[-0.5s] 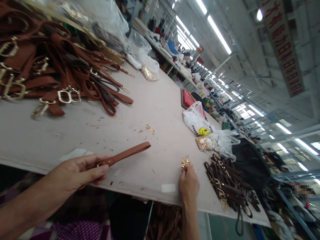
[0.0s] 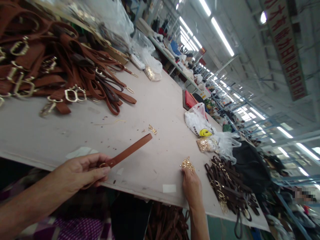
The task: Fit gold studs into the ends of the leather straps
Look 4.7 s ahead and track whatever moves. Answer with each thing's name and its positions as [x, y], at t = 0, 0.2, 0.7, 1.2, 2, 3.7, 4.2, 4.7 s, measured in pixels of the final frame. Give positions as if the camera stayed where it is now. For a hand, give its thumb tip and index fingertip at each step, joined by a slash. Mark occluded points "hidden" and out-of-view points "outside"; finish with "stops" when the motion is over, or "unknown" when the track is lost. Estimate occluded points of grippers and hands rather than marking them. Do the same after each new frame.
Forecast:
brown leather strap with gold clasp: [125, 154] [127, 155] [130, 157] [132, 155] [134, 157] hidden hidden hidden
left hand: [108, 168]/[115, 167] [111, 168]/[116, 167] [114, 171]/[115, 172] [109, 171]/[118, 171] [106, 175]/[118, 172] unknown
right hand: [187, 174]/[181, 171] [187, 174]/[182, 171] [179, 174]/[179, 172] [120, 172]/[114, 174] [121, 176]/[117, 181] unknown

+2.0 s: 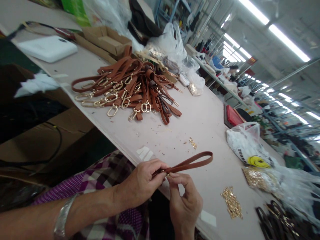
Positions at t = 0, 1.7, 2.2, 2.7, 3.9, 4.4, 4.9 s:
brown leather strap with gold clasp: hidden hidden hidden [134, 94] [170, 142] [172, 160] [172, 160]

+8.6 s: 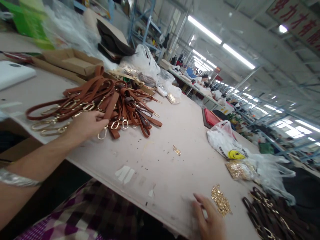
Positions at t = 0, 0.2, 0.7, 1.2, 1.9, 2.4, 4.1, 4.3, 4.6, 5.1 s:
brown leather strap with gold clasp: [110, 109] [119, 121] [132, 149] [137, 154] [150, 164] [152, 168] hidden hidden [159, 173] [161, 173]
left hand: [110, 120]/[109, 121] [117, 131]/[116, 133] [131, 162]/[131, 154] [135, 169]/[135, 163] [147, 182]/[150, 176] [142, 185]/[153, 177] unknown

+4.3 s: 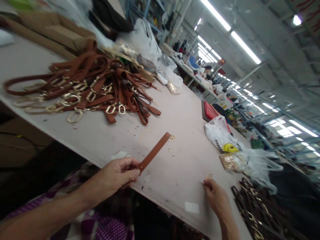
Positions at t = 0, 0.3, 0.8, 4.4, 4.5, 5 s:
brown leather strap with gold clasp: hidden hidden hidden [105, 115] [109, 118] [113, 119]
right hand: [205, 185]/[202, 182] [203, 186]/[202, 183] [186, 183]/[187, 180] [180, 179]/[179, 173] [173, 163]/[174, 158] [171, 157]/[169, 157]

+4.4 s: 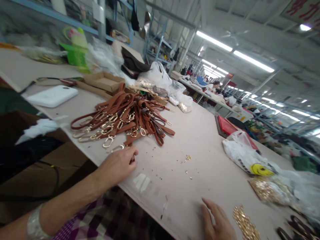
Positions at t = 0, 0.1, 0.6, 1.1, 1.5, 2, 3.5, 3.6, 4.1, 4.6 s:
brown leather strap with gold clasp: [132, 139] [135, 142] [137, 143] [147, 158] [163, 178] [165, 177] hidden [173, 193] stops
left hand: [131, 161]/[135, 157] [129, 172]/[132, 170] [133, 150]/[130, 149] [142, 156]/[143, 157] [160, 186]/[163, 180] [162, 184]/[159, 201] unknown
right hand: [204, 208]/[202, 201] [194, 187]/[194, 181] [190, 179]/[188, 179] [192, 189]/[190, 192] [170, 197]/[168, 197] [164, 202]/[160, 205] [212, 206]/[210, 201] [230, 210]/[228, 203] [236, 216]/[229, 208] [218, 208]/[219, 202]

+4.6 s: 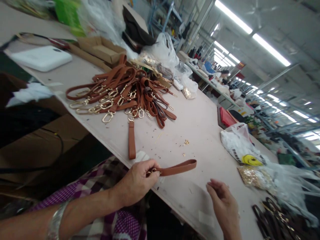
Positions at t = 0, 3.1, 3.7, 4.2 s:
brown leather strap with gold clasp: [131, 139] [146, 134] [148, 134] [167, 154]
left hand: [160, 172]/[160, 178] [139, 127]/[139, 129] [135, 128]/[138, 130] [159, 162]/[164, 162]
right hand: [209, 186]/[210, 182] [199, 201]/[200, 190] [187, 162]/[187, 157] [165, 171]/[164, 170]

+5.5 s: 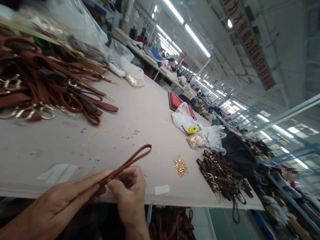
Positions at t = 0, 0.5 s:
right hand: [117, 179]/[125, 174] [179, 152]/[180, 152]

